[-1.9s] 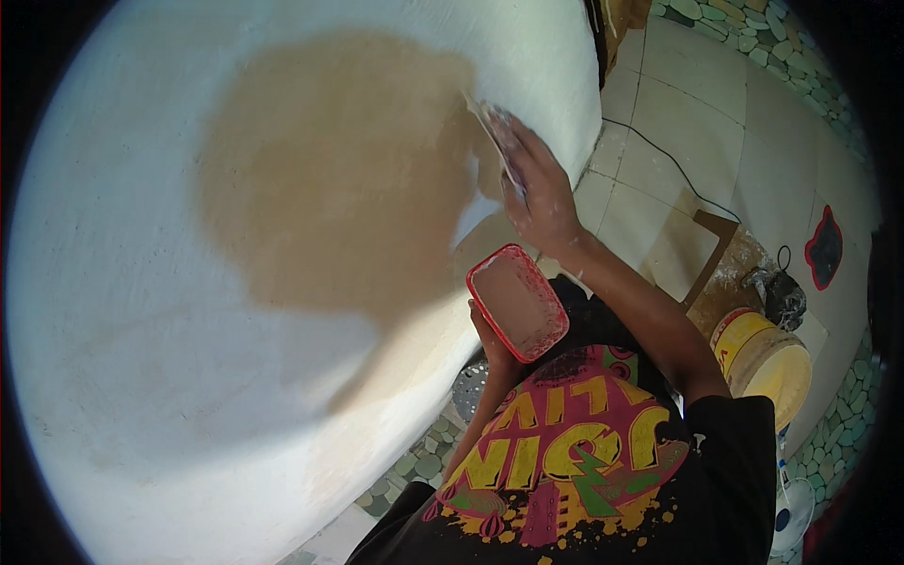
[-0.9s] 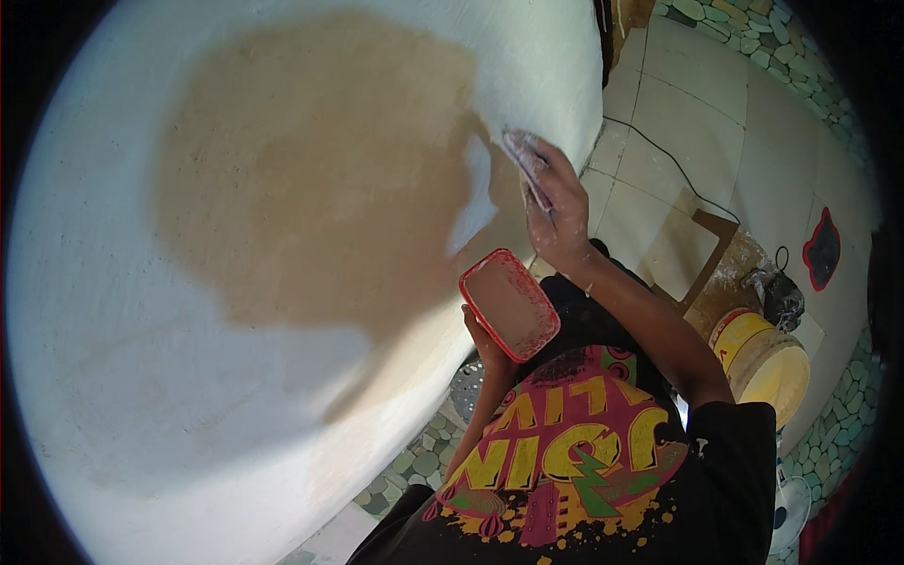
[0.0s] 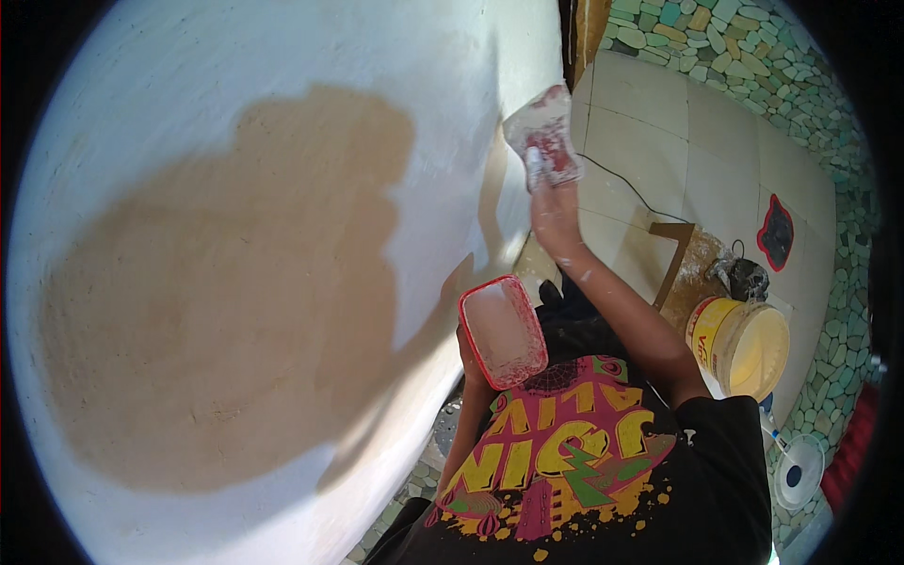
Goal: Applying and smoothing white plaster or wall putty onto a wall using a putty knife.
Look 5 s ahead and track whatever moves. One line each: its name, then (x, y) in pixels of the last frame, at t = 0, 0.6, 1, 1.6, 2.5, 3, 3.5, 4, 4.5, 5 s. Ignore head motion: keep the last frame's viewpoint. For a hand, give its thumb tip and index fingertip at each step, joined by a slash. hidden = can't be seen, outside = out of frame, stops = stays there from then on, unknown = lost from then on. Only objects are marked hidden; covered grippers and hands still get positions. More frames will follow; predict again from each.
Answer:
red rectangular plastic tub of putty: (503, 332) (493, 339) (491, 343) (491, 348) (486, 346) (486, 347) (481, 347) (483, 350) (478, 346) (487, 345)
plaster-covered red putty knife: (542, 136) (487, 189) (523, 151) (503, 162) (520, 182) (526, 212) (491, 225) (524, 199) (517, 198) (507, 189)
left hand: (460, 318)/(492, 295) (459, 330)/(483, 309) (456, 333)/(481, 314) (450, 344)/(479, 327) (450, 333)/(476, 313) (446, 333)/(474, 316) (444, 335)/(473, 317) (444, 337)/(468, 319) (444, 340)/(465, 321) (454, 334)/(480, 314)
right hand: (530, 163)/(535, 135) (499, 223)/(493, 177) (526, 187)/(519, 155) (518, 201)/(497, 159) (523, 206)/(497, 171) (530, 232)/(518, 204) (494, 237)/(499, 199) (522, 218)/(512, 185) (523, 238)/(509, 191) (518, 218)/(496, 178)

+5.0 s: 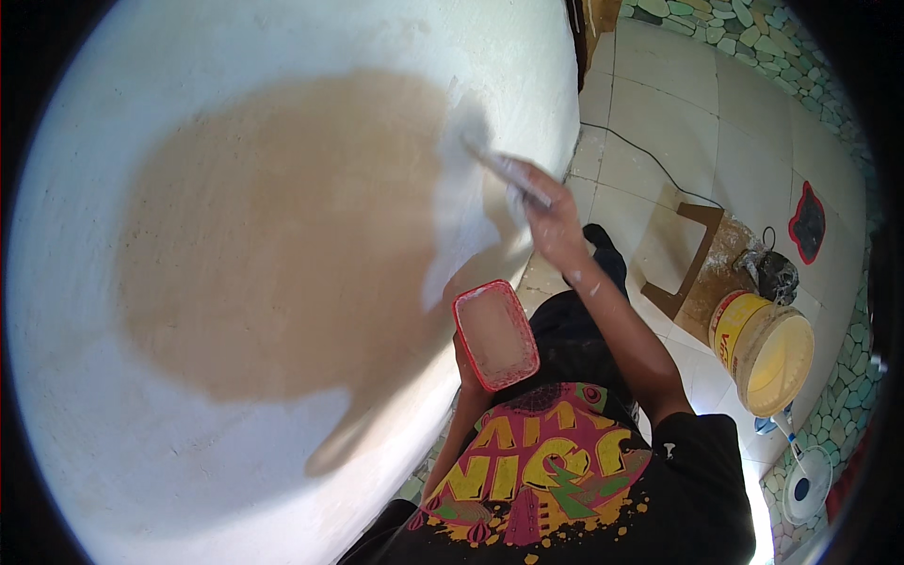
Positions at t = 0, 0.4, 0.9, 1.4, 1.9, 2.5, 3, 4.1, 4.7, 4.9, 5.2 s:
plaster-covered red putty knife: (510, 174) (509, 202) (507, 193) (518, 195) (528, 186) (514, 182) (536, 138) (495, 178) (494, 195) (521, 136) (499, 203)
right hand: (524, 204)/(497, 162) (530, 221)/(502, 188) (528, 223)/(504, 186) (533, 226)/(510, 195) (531, 195)/(520, 170) (518, 209)/(507, 184) (529, 162)/(526, 139) (516, 202)/(499, 170) (509, 204)/(496, 181) (521, 166)/(510, 139) (510, 209)/(495, 185)

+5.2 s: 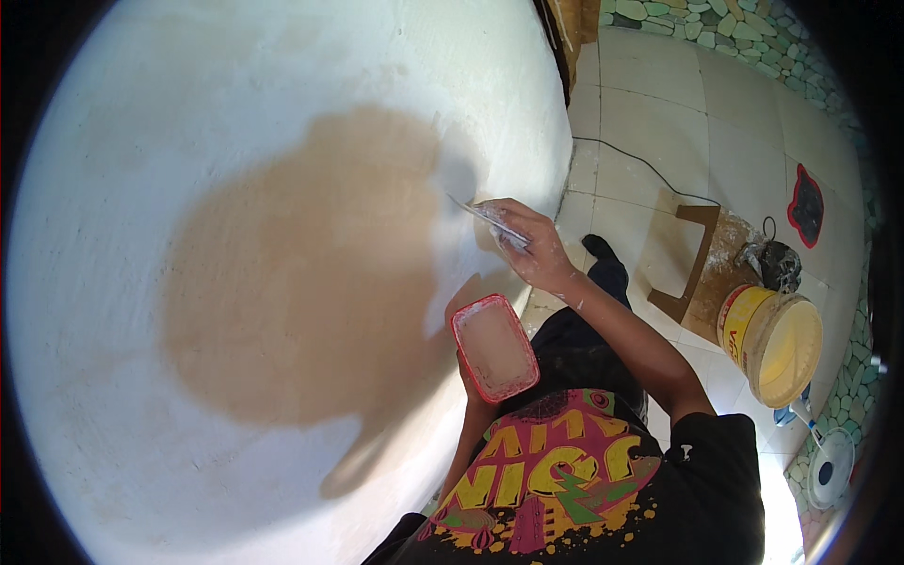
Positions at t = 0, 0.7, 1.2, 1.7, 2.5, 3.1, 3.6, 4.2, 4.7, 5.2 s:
plaster-covered red putty knife: (489, 222) (503, 148) (493, 141) (497, 187) (461, 176) (476, 161) (511, 140) (491, 167) (491, 146) (469, 237)
left hand: (460, 340)/(486, 317) (470, 324)/(499, 304) (466, 342)/(490, 316) (466, 343)/(490, 318) (468, 346)/(489, 325) (468, 345)/(489, 323) (467, 365)/(489, 340) (463, 362)/(483, 336) (463, 359)/(481, 334) (468, 331)/(491, 305)
right hand: (500, 227)/(483, 205) (506, 175)/(490, 145) (490, 172)/(482, 142) (515, 193)/(505, 174) (474, 212)/(467, 175) (486, 188)/(475, 155) (516, 163)/(499, 137) (496, 193)/(477, 162) (501, 179)/(480, 148) (481, 256)/(462, 236)

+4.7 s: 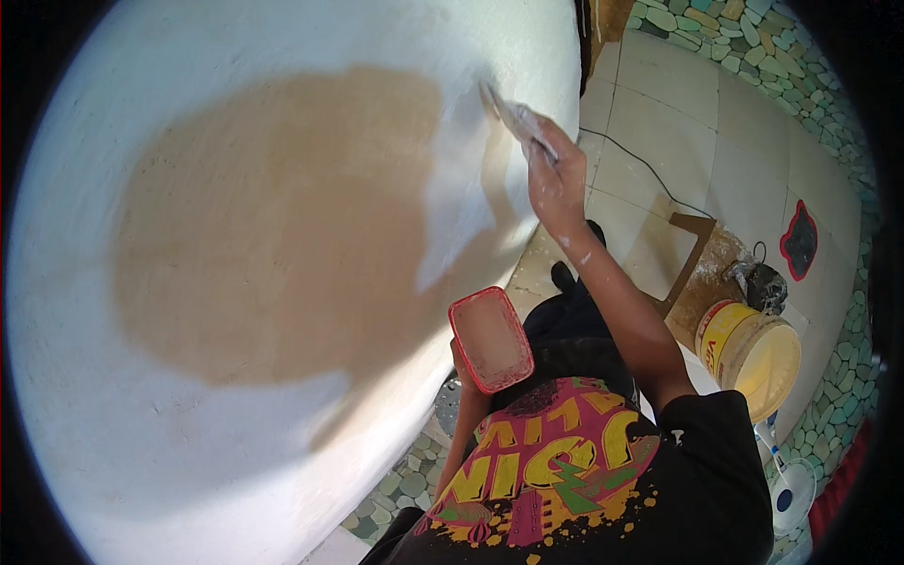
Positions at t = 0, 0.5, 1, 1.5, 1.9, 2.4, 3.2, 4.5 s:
red rectangular plastic tub of putty: (490, 339) (497, 316) (530, 246) (539, 228) (542, 222) stops
plaster-covered red putty knife: (521, 123) (489, 210) (589, 216) (564, 232) (588, 232) (581, 219) (577, 223) (558, 234)
left hand: (450, 333)/(470, 310) (460, 305)/(485, 281) (469, 237)/(506, 207) (482, 228)/(517, 180) (481, 227)/(523, 180) (489, 212)/(523, 173) (491, 219)/(514, 178) (482, 219)/(519, 179)
right hand: (525, 157)/(510, 122) (498, 230)/(482, 208) (599, 238)/(597, 206) (584, 257)/(573, 215) (599, 259)/(585, 210) (600, 248)/(577, 203) (597, 235)/(576, 196) (576, 234)/(561, 210)

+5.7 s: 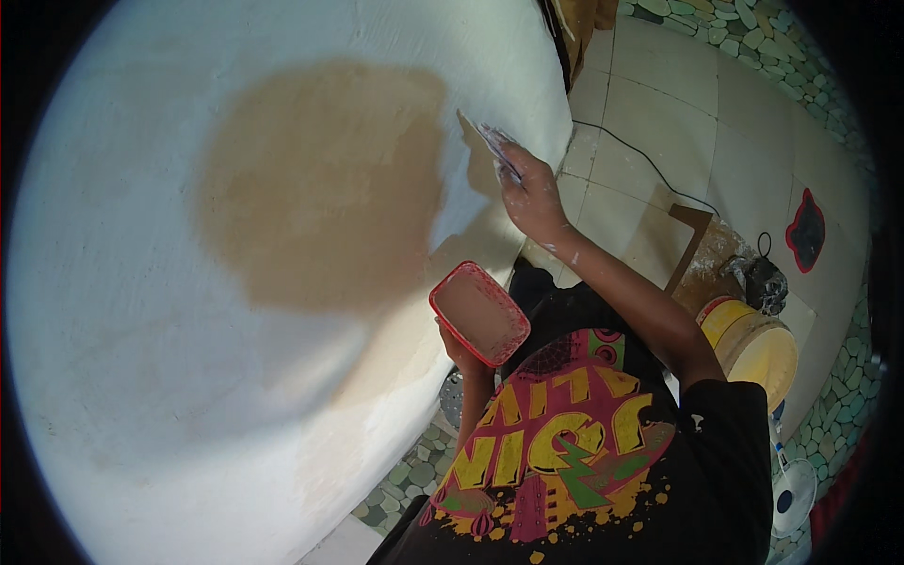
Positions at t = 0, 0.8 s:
plaster-covered red putty knife: (492, 145) (490, 166)
right hand: (501, 167)/(486, 138) (502, 198)/(471, 161)

